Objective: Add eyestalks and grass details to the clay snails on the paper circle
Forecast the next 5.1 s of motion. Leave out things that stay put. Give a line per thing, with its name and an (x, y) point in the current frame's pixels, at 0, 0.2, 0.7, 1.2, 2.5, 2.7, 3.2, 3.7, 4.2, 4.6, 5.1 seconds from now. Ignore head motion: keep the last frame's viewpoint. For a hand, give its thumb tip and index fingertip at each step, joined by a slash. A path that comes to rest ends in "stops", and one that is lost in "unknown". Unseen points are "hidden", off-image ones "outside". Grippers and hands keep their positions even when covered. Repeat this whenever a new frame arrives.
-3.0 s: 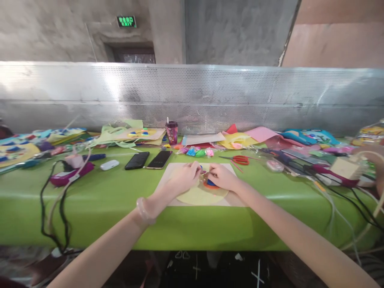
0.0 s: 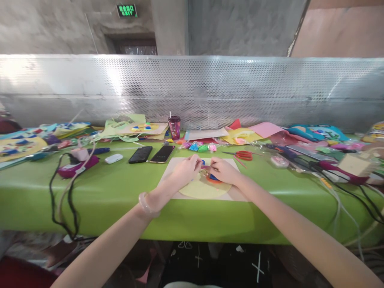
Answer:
left hand: (200, 164)/(198, 164) (199, 162)/(198, 163) (199, 163)/(199, 164) (199, 162)/(198, 163) (202, 148)/(198, 150) (198, 142)/(196, 145) (191, 142)/(191, 145) (191, 145)/(192, 148) stops
right hand: (208, 168)/(211, 176) (207, 168)/(212, 176) (209, 169)/(213, 177) (207, 168)/(210, 175) (209, 169)/(210, 176) (207, 164)/(209, 166) (204, 171)/(207, 159) (205, 171)/(207, 159) (206, 172)/(207, 161) (211, 150)/(211, 155) (241, 158)/(242, 160)

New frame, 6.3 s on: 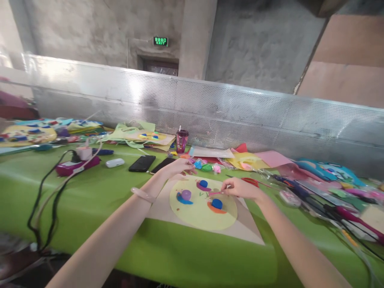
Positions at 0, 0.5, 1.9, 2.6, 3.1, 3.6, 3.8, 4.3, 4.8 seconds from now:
pink clay sculpting tool: (217, 193) (216, 191) (223, 176) (219, 176) (206, 171) hidden hidden hidden hidden
left hand: (198, 167)/(193, 170) (198, 168)/(194, 171) (202, 170)/(199, 178) (203, 173)/(200, 177) (208, 171)/(204, 176) (201, 160)/(201, 168) (200, 158)/(201, 169) (200, 162)/(200, 170) (200, 164)/(200, 172)
right hand: (222, 192)/(223, 195) (221, 191)/(222, 194) (223, 175)/(221, 177) (220, 177)/(217, 176) (205, 172)/(205, 172) (225, 166)/(224, 168) (224, 172)/(225, 174) (222, 178)/(223, 179) (228, 182)/(221, 180)

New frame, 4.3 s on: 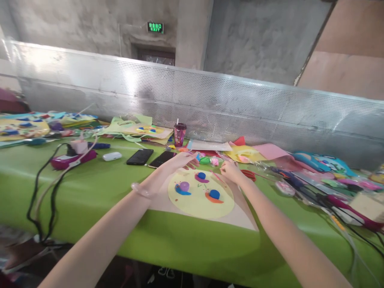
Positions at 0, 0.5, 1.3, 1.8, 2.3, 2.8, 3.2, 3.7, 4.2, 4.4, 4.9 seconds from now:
right hand: (220, 171)/(221, 171) (226, 174)/(220, 172) (231, 176)/(219, 170) stops

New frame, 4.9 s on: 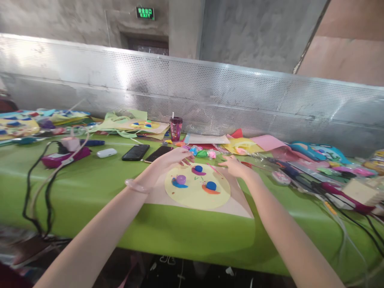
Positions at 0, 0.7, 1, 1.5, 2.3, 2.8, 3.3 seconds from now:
left hand: (195, 153)/(195, 159) (195, 152)/(195, 158) (194, 152)/(194, 159) (194, 150)/(193, 156) (194, 169)/(199, 173) (190, 170)/(197, 177) (192, 172)/(197, 180)

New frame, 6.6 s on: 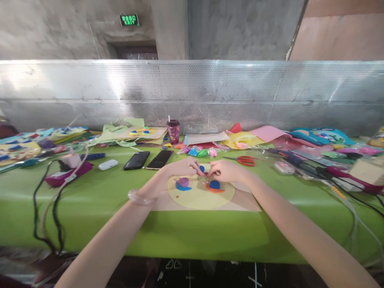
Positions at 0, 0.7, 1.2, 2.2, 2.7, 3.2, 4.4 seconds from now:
pink clay sculpting tool: (199, 170) (198, 171) (199, 172) (198, 171) (194, 159) hidden hidden
thin wooden stick: (208, 174) (208, 175) (208, 173) (210, 168) (215, 150) hidden (201, 145)
left hand: (193, 172)/(202, 177) (194, 172)/(204, 179) (194, 172)/(202, 178) (194, 173)/(204, 178) (192, 164)/(201, 164) (194, 156)/(196, 142) (198, 155)/(197, 139)
right hand: (215, 175)/(208, 179) (214, 174)/(207, 178) (214, 172)/(208, 176) (216, 166)/(208, 169) (213, 151)/(214, 153) (207, 146)/(209, 149) (198, 148)/(196, 148)

